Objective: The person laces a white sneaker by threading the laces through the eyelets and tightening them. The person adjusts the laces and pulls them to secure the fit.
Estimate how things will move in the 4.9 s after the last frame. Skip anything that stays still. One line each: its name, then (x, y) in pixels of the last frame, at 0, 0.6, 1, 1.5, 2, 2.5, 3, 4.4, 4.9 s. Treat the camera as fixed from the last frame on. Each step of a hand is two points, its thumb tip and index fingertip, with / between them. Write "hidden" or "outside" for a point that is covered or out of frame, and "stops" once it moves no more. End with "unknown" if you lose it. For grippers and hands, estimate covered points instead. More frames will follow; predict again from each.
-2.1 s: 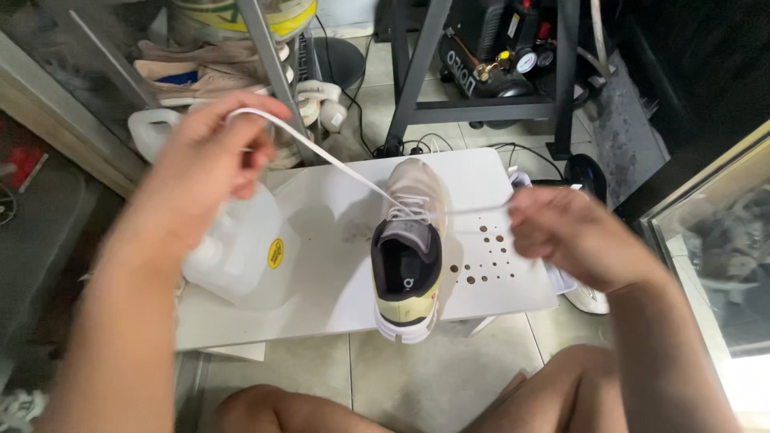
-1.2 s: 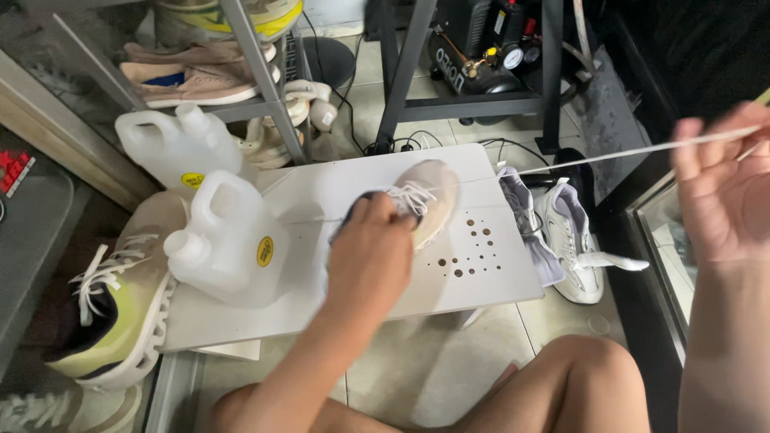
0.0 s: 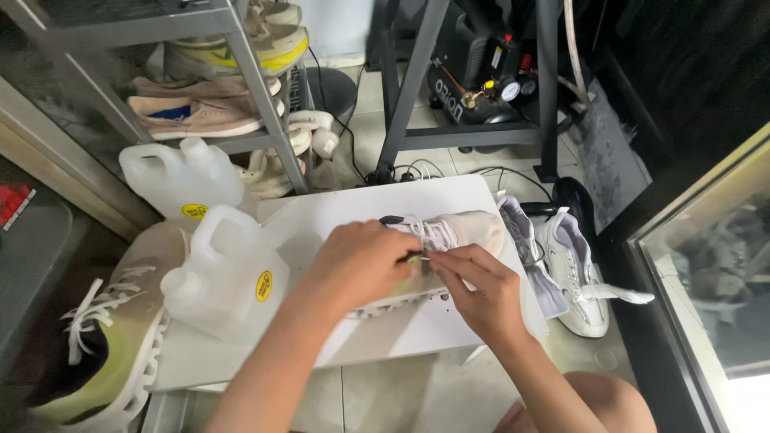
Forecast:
beige and lime sneaker: (419, 259) (415, 280) (413, 278) (410, 280) (415, 275) (411, 278) (416, 280) (408, 230) (380, 251)
white shoelace: (433, 238) (425, 250) (429, 251) (427, 252) (426, 247) (412, 273) (425, 255) (399, 240) (382, 241)
left hand: (411, 274)/(412, 268) (421, 292)/(427, 283) (406, 280)/(429, 275) (413, 281)/(429, 276) (420, 276)/(420, 278) (54, 341)/(59, 335) (354, 246)/(351, 254) (356, 249)/(398, 214) (351, 247)/(402, 230)
right hand: (439, 269)/(430, 262) (444, 278)/(437, 282) (442, 282)/(438, 288) (439, 281)/(436, 271) (406, 303)/(437, 266) (419, 303)/(447, 281) (463, 280)/(435, 278) (449, 298)/(446, 275) (431, 300)/(426, 285)

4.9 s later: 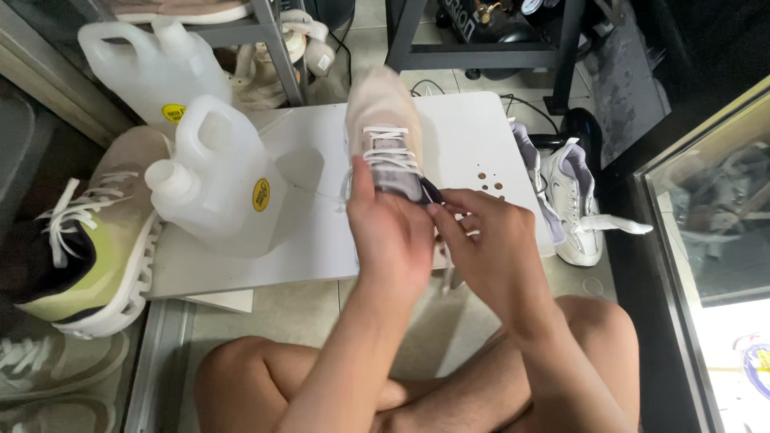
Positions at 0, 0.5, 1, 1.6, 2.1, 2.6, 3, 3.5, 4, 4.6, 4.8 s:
beige and lime sneaker: (387, 162) (400, 166) (418, 184) (407, 186) (405, 160) (411, 161) (409, 174) (407, 184) (406, 190) (409, 179) (401, 182)
white shoelace: (391, 150) (383, 152) (414, 172) (414, 158) (436, 170) (440, 175) (426, 182) (420, 195) (415, 196) (417, 178) (414, 136)
left hand: (357, 152)/(412, 141) (361, 140)/(412, 148) (379, 140)/(431, 142) (387, 141)/(383, 135) (390, 185)/(406, 176) (382, 194)/(401, 185) (393, 191)/(404, 188) (383, 190)/(386, 202) (387, 189)/(385, 200) (385, 162)/(386, 162) (366, 156)/(361, 153)
right hand: (441, 215)/(435, 200) (394, 169)/(382, 186) (419, 148)/(418, 151) (449, 146)/(436, 148) (663, 106)/(666, 103) outside (465, 131)/(468, 129) (412, 170)/(402, 163) (410, 177)/(412, 184) (401, 159)/(394, 161) (406, 143)/(407, 115)

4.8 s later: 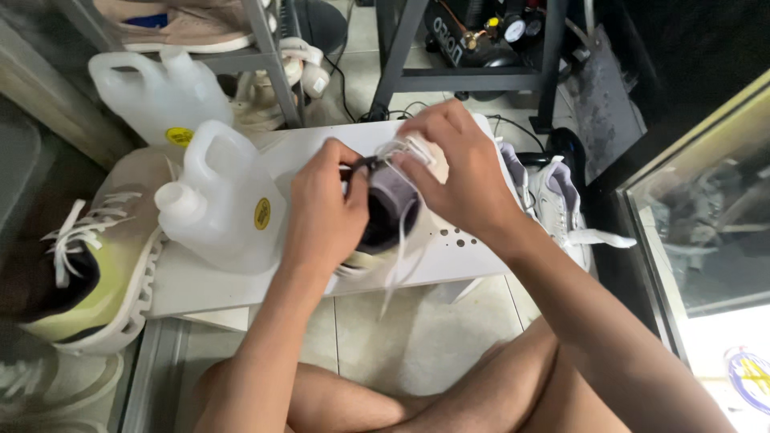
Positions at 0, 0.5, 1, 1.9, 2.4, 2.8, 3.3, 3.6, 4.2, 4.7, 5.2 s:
beige and lime sneaker: (395, 198) (410, 234) (407, 230) (391, 208) (466, 170) (481, 165) (444, 170) (382, 180) (373, 179) (373, 170) (366, 207)
white shoelace: (407, 156) (390, 187) (386, 191) (386, 194) (444, 203) (434, 219) (436, 215) (380, 189) (376, 165) (372, 155) (360, 122)
left hand: (361, 175)/(356, 172) (383, 226)/(379, 201) (369, 217)/(371, 200) (349, 237)/(363, 207) (385, 250)/(364, 232) (406, 258)/(406, 239) (378, 239)/(411, 194) (336, 218)/(381, 181) (308, 156)/(376, 146) (315, 151)/(364, 152) (302, 151)/(327, 109)
right hand: (399, 162)/(400, 136) (393, 219)/(392, 214) (399, 206)/(396, 205) (595, 151)/(582, 148) (553, 159)/(463, 131) (605, 158)/(492, 91) (510, 136)/(411, 122) (425, 145)/(391, 168) (432, 195)/(416, 206) (393, 137)/(389, 166) outside/(443, 5)

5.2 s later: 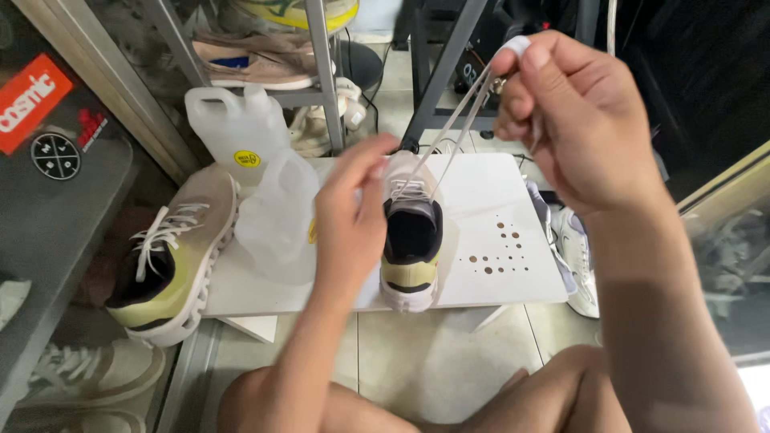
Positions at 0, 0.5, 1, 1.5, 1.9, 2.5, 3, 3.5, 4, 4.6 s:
beige and lime sneaker: (411, 231) (411, 231) (411, 231) (411, 231) (421, 235) (412, 218) (408, 216) (405, 217) (403, 218) (392, 224)
white shoelace: (433, 162) (445, 155) (428, 173) (421, 193) (437, 204) (426, 193) (418, 190) (417, 190) (407, 189) (405, 184)
left hand: (372, 181)/(397, 149) (431, 167)/(430, 180) (403, 159)/(409, 160) (366, 155)/(368, 146) (424, 196)/(410, 203) (419, 236)/(423, 220) (396, 228)/(426, 218) (408, 219)/(419, 216) (359, 185)/(370, 184) (333, 123)/(338, 129)
right hand: (530, 54)/(506, 80) (565, 44)/(538, 41) (557, 134)/(553, 129) (586, 145)/(593, 141) (512, 164)/(512, 160) (451, 228)/(448, 223) (432, 224)/(427, 223) (435, 209)/(427, 206) (438, 209)/(432, 216) (449, 186)/(421, 204)

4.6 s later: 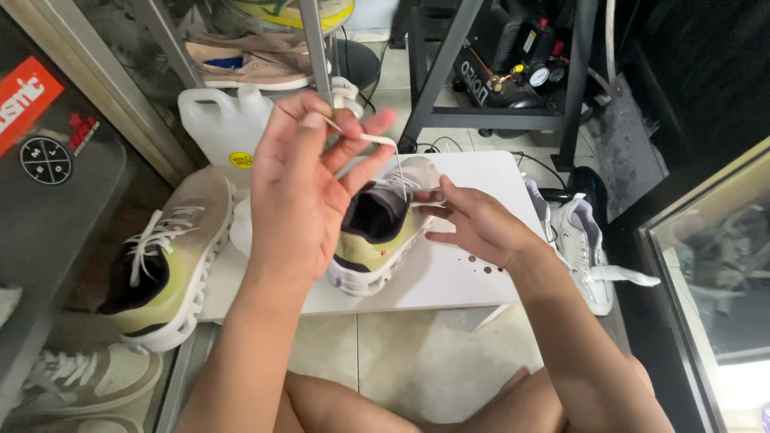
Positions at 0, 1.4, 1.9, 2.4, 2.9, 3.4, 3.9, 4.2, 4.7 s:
beige and lime sneaker: (387, 224) (415, 225) (415, 231) (416, 231) (415, 229) (413, 229) (417, 226) (427, 225) (426, 225)
white shoelace: (399, 183) (411, 201) (419, 203) (421, 190) (428, 200) (406, 181) (416, 182) (431, 187) (429, 185)
left hand: (321, 123)/(327, 129) (392, 233)/(382, 208) (433, 237)/(419, 218) (429, 213)/(426, 216) (419, 210)/(418, 211) (429, 218)/(421, 216) (430, 209)/(428, 216) (441, 207)/(432, 226) (443, 210)/(436, 214)
right hand: (444, 184)/(417, 203) (441, 227)/(441, 205) (443, 194)/(425, 199) (435, 199)/(436, 212) (444, 215)/(431, 206) (444, 210)/(444, 206) (448, 210)/(447, 214) (448, 213)/(446, 210) (458, 215)/(449, 207)

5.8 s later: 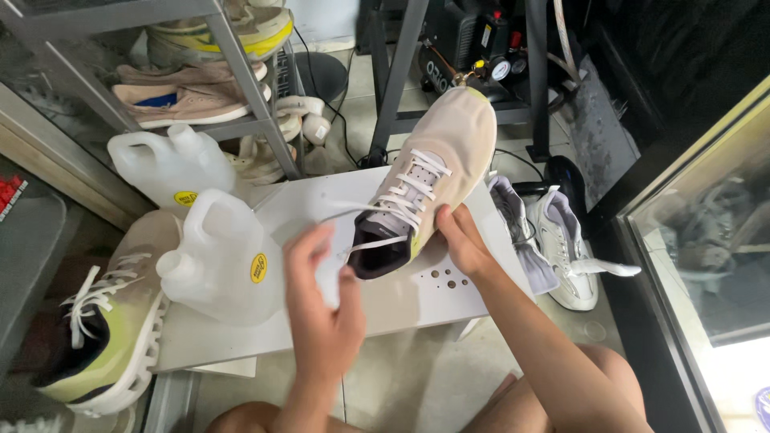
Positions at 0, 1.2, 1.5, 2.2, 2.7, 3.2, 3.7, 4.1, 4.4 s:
beige and lime sneaker: (427, 183) (436, 193) (420, 199) (384, 281) (370, 285) (393, 263) (378, 265) (384, 279) (382, 287)
white shoelace: (411, 192) (438, 230) (430, 228) (350, 256) (406, 252) (412, 247) (377, 260) (385, 282) (385, 287)
left hand: (342, 278)/(332, 234) (413, 245)/(413, 221) (403, 246)/(410, 231) (313, 225)/(376, 245) (308, 249)/(325, 247) (357, 243)/(360, 243) (346, 258)/(347, 267) (357, 270)/(357, 285) (349, 277)/(358, 283)
right hand: (446, 212)/(414, 195) (458, 190)/(422, 187) (437, 191)/(426, 195) (374, 259)/(375, 265) (560, 120)/(565, 136) (572, 124)/(569, 121) (371, 244)/(354, 243) (379, 265)/(369, 268) (378, 269)/(374, 272)

